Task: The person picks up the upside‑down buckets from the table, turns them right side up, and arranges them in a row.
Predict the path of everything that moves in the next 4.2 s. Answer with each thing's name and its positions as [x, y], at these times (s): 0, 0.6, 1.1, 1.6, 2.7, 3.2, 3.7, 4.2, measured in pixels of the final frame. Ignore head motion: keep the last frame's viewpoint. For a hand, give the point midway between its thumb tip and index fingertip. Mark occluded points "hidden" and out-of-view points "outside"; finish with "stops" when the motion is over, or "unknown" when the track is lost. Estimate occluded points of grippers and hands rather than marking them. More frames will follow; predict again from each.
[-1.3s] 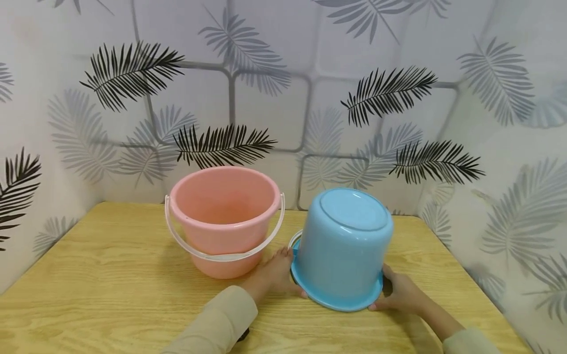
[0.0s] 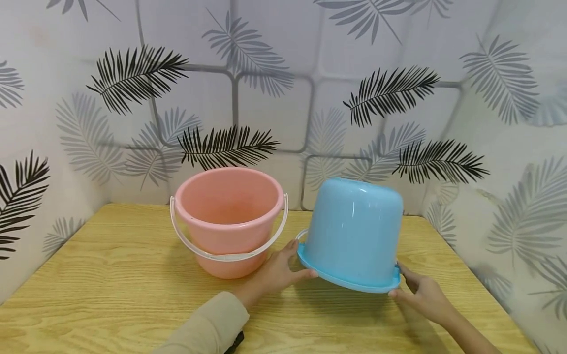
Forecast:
blue plastic bucket: [353, 236] [356, 219] [354, 215] [358, 227] [364, 226] [365, 231] [364, 233] [360, 233]
left hand: [307, 248] [307, 235] [305, 229] [307, 222] [311, 211] [314, 213] [317, 212] [316, 206]
right hand: [384, 267] [387, 254] [391, 245] [399, 238] [408, 225] [411, 229] [406, 228] [400, 219]

